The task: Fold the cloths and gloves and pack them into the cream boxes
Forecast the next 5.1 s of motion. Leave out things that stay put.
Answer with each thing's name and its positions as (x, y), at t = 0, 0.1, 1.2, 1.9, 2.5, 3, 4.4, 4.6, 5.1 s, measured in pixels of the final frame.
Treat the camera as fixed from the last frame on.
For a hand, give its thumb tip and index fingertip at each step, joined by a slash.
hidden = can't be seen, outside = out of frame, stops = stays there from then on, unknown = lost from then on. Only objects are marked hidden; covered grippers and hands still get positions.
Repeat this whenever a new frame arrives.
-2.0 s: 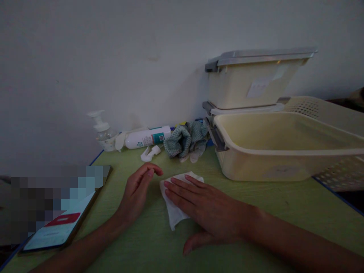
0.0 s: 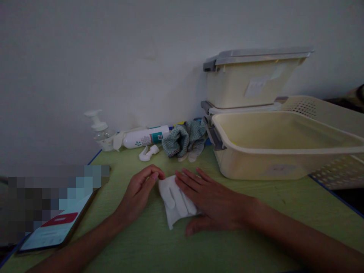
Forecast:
white fabric glove: (178, 199) (178, 199) (190, 200) stops
left hand: (158, 172)/(163, 179) (159, 172)/(164, 179) (173, 216)/(184, 202) (177, 221)/(190, 206) stops
right hand: (182, 233)/(174, 179) (183, 235)/(174, 180) (194, 181)/(194, 180) (202, 196)/(198, 193) (199, 195)/(198, 192) (199, 191)/(198, 188) (203, 184)/(201, 187) (203, 182)/(204, 189) (204, 184)/(204, 192)

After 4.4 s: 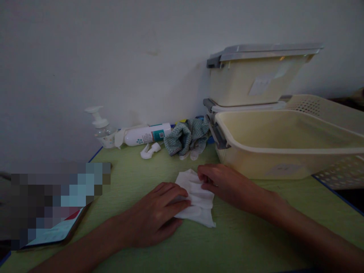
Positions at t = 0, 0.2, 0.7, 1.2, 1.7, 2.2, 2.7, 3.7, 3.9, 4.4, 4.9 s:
white fabric glove: (193, 198) (193, 198) (194, 199) (192, 195) (192, 194) (190, 194) (188, 193) (185, 191) (184, 191) stops
left hand: (178, 215)/(193, 205) (178, 216)/(193, 204) (178, 218)/(191, 207) (186, 235)/(194, 194) (186, 234)/(194, 193) (186, 233)/(194, 196) (182, 221)/(191, 191) (177, 216)/(189, 189) (178, 210)/(189, 188) (170, 200)/(188, 192) (179, 197)/(189, 198)
right hand: (205, 182)/(204, 186) (205, 181)/(206, 188) (206, 183)/(206, 191) (202, 179)/(202, 182) (202, 193)/(202, 194) (198, 194)/(196, 199) (198, 191)/(194, 197) (195, 195)/(191, 194) (197, 193)/(192, 193) stops

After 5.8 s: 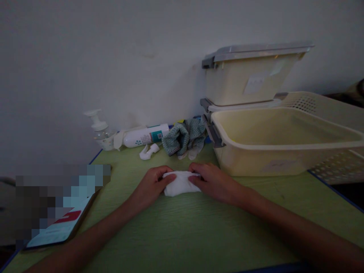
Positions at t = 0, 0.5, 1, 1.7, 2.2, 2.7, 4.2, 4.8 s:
white fabric glove: (181, 183) (182, 183) (182, 182) (183, 183) (183, 182) (183, 180) (187, 199) (176, 197)
left hand: (177, 175)/(176, 179) (178, 174)/(175, 176) (178, 172)/(176, 175) (176, 171)/(180, 177) (173, 180)/(182, 179) (179, 184)/(185, 176) (196, 212)/(193, 205) (189, 210)/(194, 194)
right hand: (192, 179)/(192, 183) (191, 177)/(191, 180) (190, 176)/(190, 179) (189, 175)/(187, 178) (189, 188)/(188, 181) (192, 178)/(185, 175) (183, 188)/(185, 182) (188, 196)/(181, 168)

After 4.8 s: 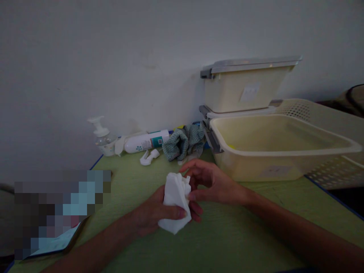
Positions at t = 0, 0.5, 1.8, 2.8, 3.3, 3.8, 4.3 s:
left hand: (189, 216)/(193, 199) (189, 218)/(190, 201) (189, 211)/(188, 186) (181, 231)/(189, 207) (182, 234)/(191, 212) (182, 238)/(192, 215) (186, 243)/(194, 223)
right hand: (187, 201)/(181, 173) (183, 184)/(189, 173) (171, 191)/(172, 187) (177, 175)/(164, 187) (180, 174)/(166, 188) (180, 184)/(177, 187) (183, 184)/(174, 199)

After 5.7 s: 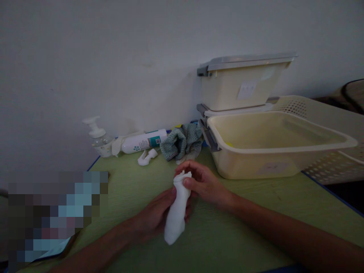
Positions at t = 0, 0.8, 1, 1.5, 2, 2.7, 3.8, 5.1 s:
white fabric glove: (177, 207) (180, 205) (183, 199) (182, 194) (182, 179) (179, 181) (179, 189) (184, 192)
left hand: (180, 186)/(186, 200) (188, 191)/(184, 195) (185, 192)/(183, 194) (176, 181)/(176, 180) (176, 187)/(170, 166) (173, 176)/(169, 165) (173, 180)/(174, 176) (177, 180)/(172, 171)
right hand: (178, 178)/(177, 173) (176, 180)/(186, 187) (183, 171)/(189, 179) (179, 174)/(186, 177) (186, 167)/(190, 171) (183, 170)/(187, 170) (175, 187)/(181, 178) (177, 184)/(183, 177)

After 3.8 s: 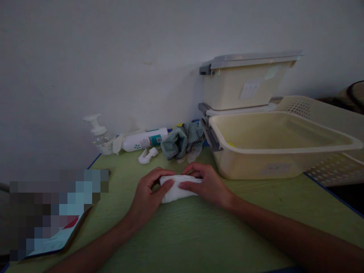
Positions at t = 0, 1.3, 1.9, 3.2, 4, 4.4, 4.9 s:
white fabric glove: (180, 188) (184, 191) (185, 194) stops
left hand: (173, 178)/(175, 175) (177, 179)/(172, 170) (177, 182)/(173, 172) stops
right hand: (176, 186)/(182, 178) (178, 183)/(183, 176) (177, 185)/(183, 181) (179, 188)/(188, 183) stops

